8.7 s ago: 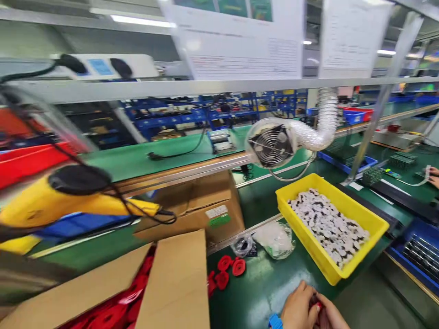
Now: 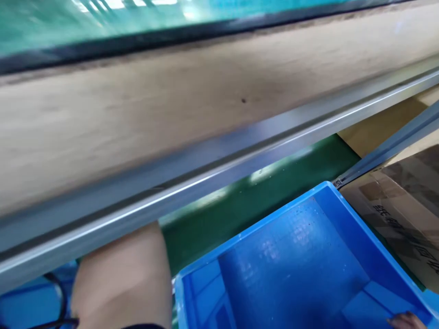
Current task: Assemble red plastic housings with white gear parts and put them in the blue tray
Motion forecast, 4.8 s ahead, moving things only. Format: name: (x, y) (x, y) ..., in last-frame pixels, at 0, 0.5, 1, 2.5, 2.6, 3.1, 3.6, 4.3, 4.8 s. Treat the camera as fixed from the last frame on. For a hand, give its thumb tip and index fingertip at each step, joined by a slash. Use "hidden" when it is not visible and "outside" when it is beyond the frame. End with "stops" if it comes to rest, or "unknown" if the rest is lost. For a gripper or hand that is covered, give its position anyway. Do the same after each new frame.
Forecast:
large blue plastic tray: hidden hidden (288, 279) outside outside outside (275, 261) (264, 173) (260, 180)
small red plastic discs: hidden hidden (291, 260) (329, 324) outside outside outside outside (234, 236)

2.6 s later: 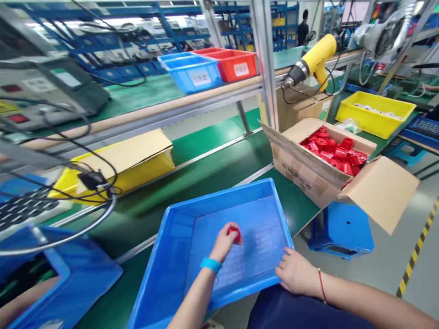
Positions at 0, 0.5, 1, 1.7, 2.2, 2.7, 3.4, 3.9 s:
large blue plastic tray: (219, 249) (199, 206) (207, 184) (215, 163) (205, 164) (204, 154) (220, 177) (221, 197)
small red plastic discs: (235, 235) (210, 235) (181, 236) (195, 248) (187, 184) (183, 174) (228, 228) (162, 293)
right hand: (281, 281)/(281, 271) (227, 169)/(233, 171) unknown

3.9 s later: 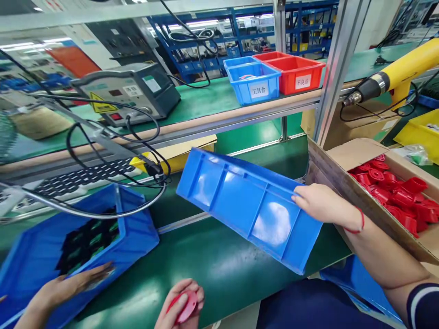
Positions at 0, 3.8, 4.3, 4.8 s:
large blue plastic tray: (248, 205) (362, 125) hidden hidden
left hand: (190, 291)/(188, 284) (395, 163)/(376, 163) unknown
right hand: (292, 197)/(298, 202) (433, 163)/(427, 167) outside (436, 142)/(431, 141)

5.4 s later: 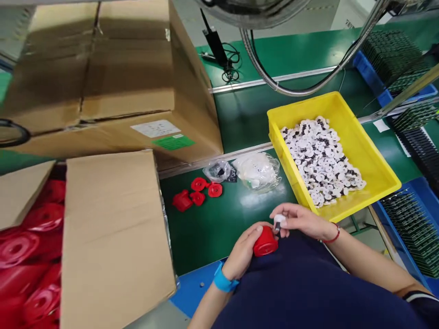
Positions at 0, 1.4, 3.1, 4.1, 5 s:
red cylindrical housing: (265, 241) (250, 239) (161, 314) (213, 251) (222, 242)
white gear part: (279, 222) (255, 239) (162, 313) (215, 247) (224, 237)
red cap with spout: (215, 190) (215, 190) hidden (245, 221) (241, 217)
left hand: (263, 224)/(272, 226) (236, 234)/(248, 224) (137, 316)/(160, 293) (222, 267)/(211, 232) (229, 259)/(217, 228)
right hand: (280, 224)/(273, 218) (258, 250)/(252, 234) unknown

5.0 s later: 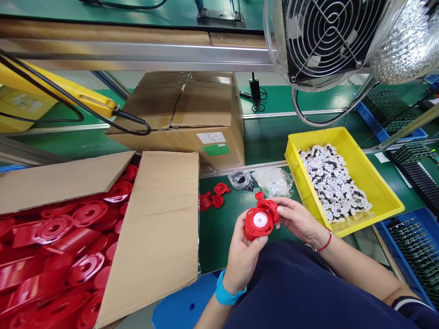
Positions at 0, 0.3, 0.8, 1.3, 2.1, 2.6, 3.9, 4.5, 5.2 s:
red cylindrical housing: (259, 223) (260, 219) (249, 216) (254, 219) (253, 222) (254, 225) (256, 225) (261, 250) (264, 248)
white gear part: (260, 219) (261, 215) (252, 209) (259, 212) hidden hidden hidden hidden hidden
red cap with spout: (270, 209) (271, 205) (278, 194) (273, 200) (264, 214) (264, 217) (265, 216) (276, 243) (275, 235)
left hand: (265, 235)/(254, 213) (265, 230)/(254, 209) (249, 226)/(245, 207) (249, 228)/(252, 211) (250, 229)/(256, 212) (251, 233)/(256, 213) (253, 224)/(262, 213) (269, 262)/(269, 240) (282, 262)/(269, 229)
right hand: (277, 210)/(267, 203) (277, 205)/(270, 198) (286, 194)/(278, 188) (281, 204)/(273, 192) (274, 221)/(264, 204) (276, 223)/(264, 208) (272, 224)/(261, 206) (280, 262)/(274, 235) (276, 241)/(273, 220)

